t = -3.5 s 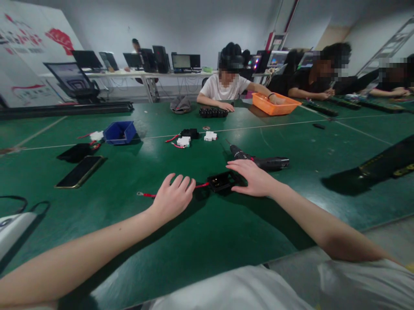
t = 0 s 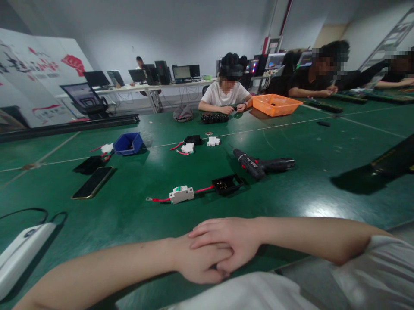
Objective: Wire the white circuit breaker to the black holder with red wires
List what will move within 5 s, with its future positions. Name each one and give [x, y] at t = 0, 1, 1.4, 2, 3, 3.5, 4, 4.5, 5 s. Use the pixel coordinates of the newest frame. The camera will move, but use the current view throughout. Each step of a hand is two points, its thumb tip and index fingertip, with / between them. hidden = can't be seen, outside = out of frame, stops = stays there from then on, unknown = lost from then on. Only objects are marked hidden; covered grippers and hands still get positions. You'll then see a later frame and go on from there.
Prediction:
wired breaker and black holder assembly: [201, 190] [201, 190] [225, 185] [225, 185] [205, 171] [156, 162] [141, 160] stops
left hand: [225, 277]/[222, 267] [217, 190]/[219, 184] [219, 198]/[221, 187] [219, 199]/[218, 186] [202, 180]/[196, 175] [157, 168]/[150, 170] [145, 165]/[137, 169] [145, 165]/[139, 159] [150, 160]/[142, 157]
right hand: [221, 275]/[191, 248] [214, 268]/[207, 265] [213, 263]/[208, 263] [213, 261]/[208, 263] stops

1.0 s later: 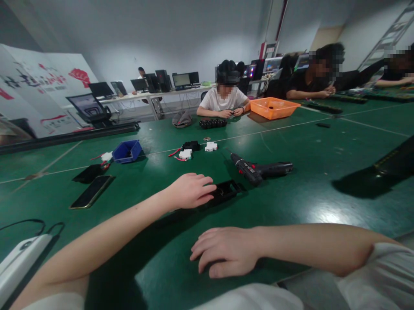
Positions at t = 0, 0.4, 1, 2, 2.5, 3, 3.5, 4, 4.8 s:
wired breaker and black holder assembly: [220, 191] [220, 192] [221, 191] [202, 177] [153, 169] [139, 167] [140, 165] [141, 164] [143, 163]
left hand: [213, 197]/[215, 191] [215, 205]/[217, 193] [216, 206]/[215, 192] [199, 186]/[193, 181] [154, 175]/[148, 177] [142, 172]/[135, 176] [142, 172]/[137, 166] [147, 167]/[140, 164] [145, 174]/[141, 163]
right hand: [208, 282]/[202, 278] [207, 276]/[203, 276] [207, 274]/[203, 276] [208, 273]/[205, 275] [208, 273]/[204, 274] [206, 273]/[203, 274] [206, 272]/[204, 275] [206, 272]/[203, 274] [179, 164]/[179, 159]

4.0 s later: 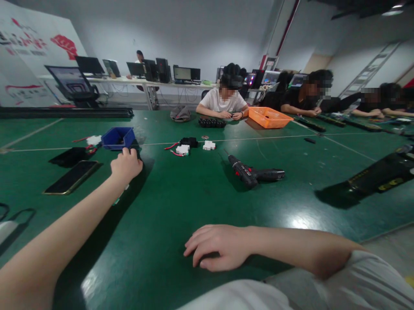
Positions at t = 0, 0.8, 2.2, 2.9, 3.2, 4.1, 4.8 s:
left hand: [142, 157]/[134, 153] [138, 164]/[135, 152] [135, 163]/[136, 150] stops
right hand: [201, 268]/[197, 270] [176, 158]/[176, 153] [179, 160]/[181, 157] stops

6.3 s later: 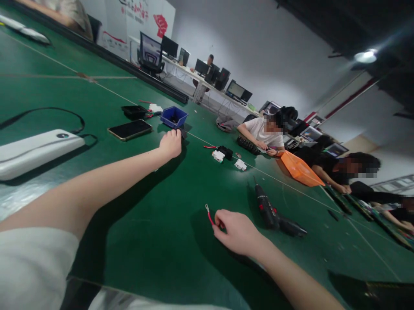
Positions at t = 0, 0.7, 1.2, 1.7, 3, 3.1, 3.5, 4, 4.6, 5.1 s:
white circuit breaker: [218, 156] [218, 157] [226, 200] [228, 217] stops
short red wire: [210, 146] [210, 146] [210, 146] [210, 146] [210, 146] [210, 146] [205, 147] [203, 153] [222, 187] [226, 187]
left hand: [179, 143]/[179, 130] [178, 143]/[178, 132] [179, 146]/[183, 135] [177, 147]/[182, 135] [181, 144]/[185, 137] [180, 144]/[185, 137] [182, 145]/[190, 137] [182, 147]/[191, 140] stops
right hand: [216, 226]/[218, 228] [216, 161]/[217, 157] [229, 213]/[223, 199] [240, 217]/[235, 213] [228, 180]/[226, 177] [219, 165]/[219, 163] [204, 149]/[206, 144] [203, 154]/[203, 153] [224, 189]/[221, 188] [228, 190]/[226, 189]

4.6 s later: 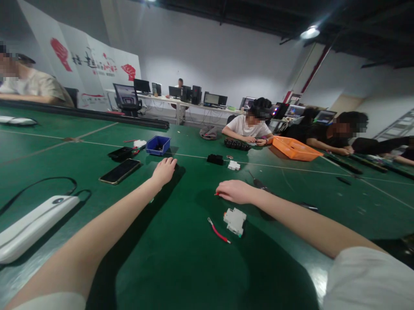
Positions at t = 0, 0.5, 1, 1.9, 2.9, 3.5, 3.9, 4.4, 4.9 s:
short red wire: [218, 195] [222, 193] [223, 201] [231, 210] stops
black holder: [215, 159] [215, 159] [215, 159] [215, 159] [225, 185] [221, 196] [223, 201] stops
left hand: [174, 168]/[177, 160] [175, 169]/[177, 162] [181, 171]/[177, 164] [178, 170]/[179, 168] [183, 174]/[178, 169] [180, 172]/[178, 171] [181, 171]/[177, 172] [181, 176]/[177, 166] [179, 178]/[176, 169]
right hand: [221, 196]/[218, 196] [226, 195]/[224, 194] [225, 200]/[226, 202] [218, 162]/[218, 155] [226, 185]/[226, 184] [224, 201]/[220, 190] [246, 211]/[242, 198] [248, 218]/[242, 212] [247, 213]/[242, 212]

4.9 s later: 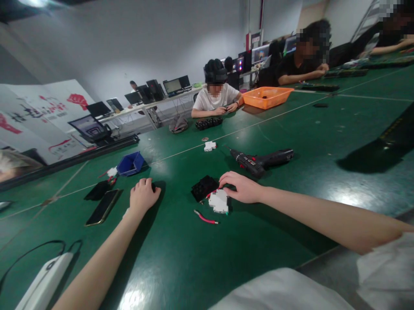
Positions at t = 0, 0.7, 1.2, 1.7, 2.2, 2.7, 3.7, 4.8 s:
wired breaker and black holder assembly: hidden hidden hidden hidden hidden [144, 198] [143, 198] [182, 162]
left hand: [157, 187]/[153, 180] [158, 186]/[154, 181] [156, 186]/[154, 181] [156, 186]/[153, 184] [156, 186]/[154, 185] [145, 209]/[144, 203] [149, 219]/[147, 199] [184, 168]/[182, 157]

